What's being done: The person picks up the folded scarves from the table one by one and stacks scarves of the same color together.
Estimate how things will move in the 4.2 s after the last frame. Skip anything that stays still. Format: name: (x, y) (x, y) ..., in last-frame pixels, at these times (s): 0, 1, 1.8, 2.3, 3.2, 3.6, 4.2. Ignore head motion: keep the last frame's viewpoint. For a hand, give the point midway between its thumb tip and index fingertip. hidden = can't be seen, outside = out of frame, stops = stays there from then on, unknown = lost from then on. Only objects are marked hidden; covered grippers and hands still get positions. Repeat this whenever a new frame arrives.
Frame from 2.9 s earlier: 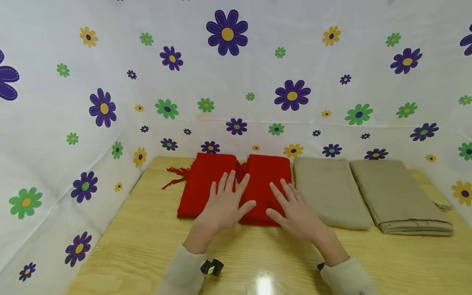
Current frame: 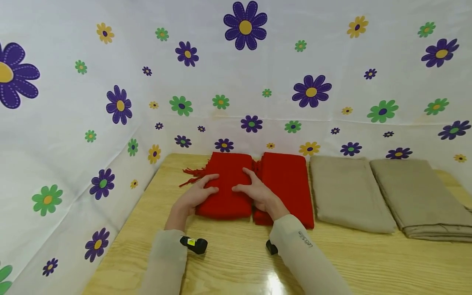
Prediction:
folded red fringed scarf: (227, 184) (228, 182) (226, 182) (225, 182) (227, 178) (231, 175) (244, 177)
left hand: (213, 179) (215, 180) (211, 179) (210, 176) (215, 172) (218, 171) (228, 171)
right hand: (230, 176) (229, 179) (229, 180) (227, 176) (231, 174) (236, 172) (250, 172)

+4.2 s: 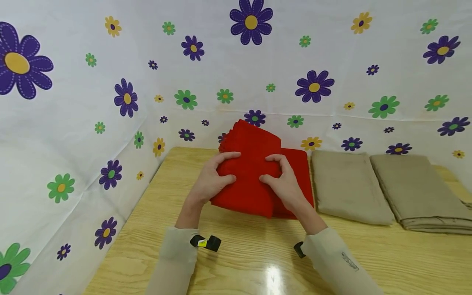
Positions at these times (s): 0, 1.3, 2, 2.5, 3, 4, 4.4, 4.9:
folded red fringed scarf: (249, 170) (286, 184) (291, 191) (298, 207) (303, 218) (303, 226) (302, 229) (300, 232)
left hand: (232, 164) (262, 180) (266, 185) (274, 199) (276, 209) (277, 211) (273, 199) (259, 212)
right hand: (254, 166) (294, 180) (309, 171) (319, 186) (327, 193) (326, 195) (322, 198) (324, 198)

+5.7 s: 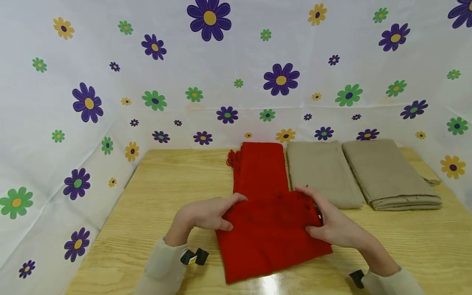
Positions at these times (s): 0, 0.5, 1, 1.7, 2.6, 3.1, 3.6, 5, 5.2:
folded red fringed scarf: (271, 234) (273, 237) (272, 246) (271, 269) (268, 251) stops
left hand: (233, 210) (232, 214) (233, 219) (227, 240) (237, 246) (237, 237) stops
right hand: (289, 204) (287, 215) (290, 225) (297, 257) (275, 246) (276, 243) (273, 241) unknown

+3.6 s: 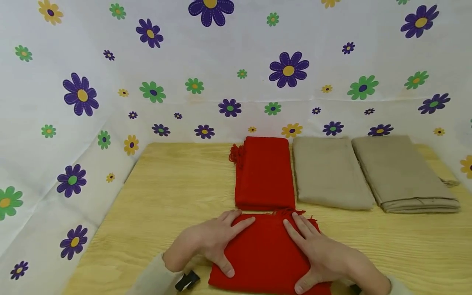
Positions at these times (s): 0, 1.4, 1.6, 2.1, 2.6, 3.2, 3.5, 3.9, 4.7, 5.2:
left hand: (237, 239) (238, 236) (238, 235) (226, 209) (228, 181) (238, 179) (236, 179) (240, 181) (243, 177) (250, 180)

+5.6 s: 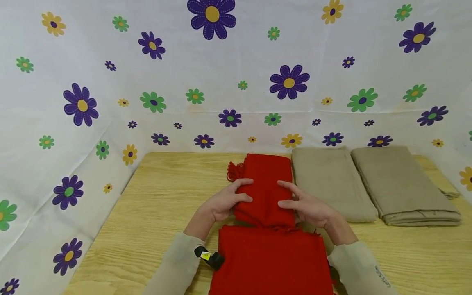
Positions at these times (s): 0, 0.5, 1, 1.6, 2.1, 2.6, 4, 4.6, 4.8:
folded red fringed scarf: (265, 190) (268, 193) (272, 202) (276, 199) (278, 186) (294, 182) (280, 191) (281, 221) (280, 225)
left hand: (245, 186) (247, 183) (251, 183) (247, 178) (230, 167) (244, 172) (229, 170) (230, 198) (228, 204)
right hand: (268, 189) (274, 181) (285, 171) (299, 169) (300, 168) (311, 164) (308, 176) (308, 200) (312, 200)

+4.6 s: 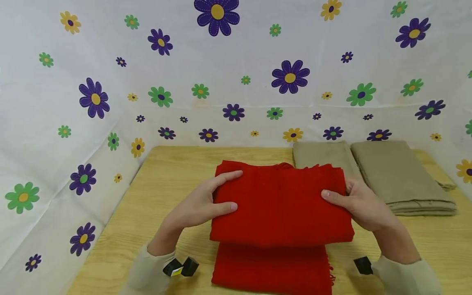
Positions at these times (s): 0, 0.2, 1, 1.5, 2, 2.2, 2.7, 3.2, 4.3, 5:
folded red fringed scarf: (272, 264) (272, 264) (272, 264) (270, 290) (252, 262) (246, 244) (240, 231) stops
folded red fringed scarf: (281, 206) (280, 209) (274, 249) (272, 246) (252, 226) (247, 212) (241, 201) stops
left hand: (233, 187) (231, 192) (227, 231) (225, 228) (212, 212) (207, 199) (202, 188) (201, 189) (202, 197) (204, 195)
right hand: (306, 188) (310, 189) (300, 225) (296, 224) (280, 206) (275, 196) (268, 186) (271, 187) (270, 193) (269, 187)

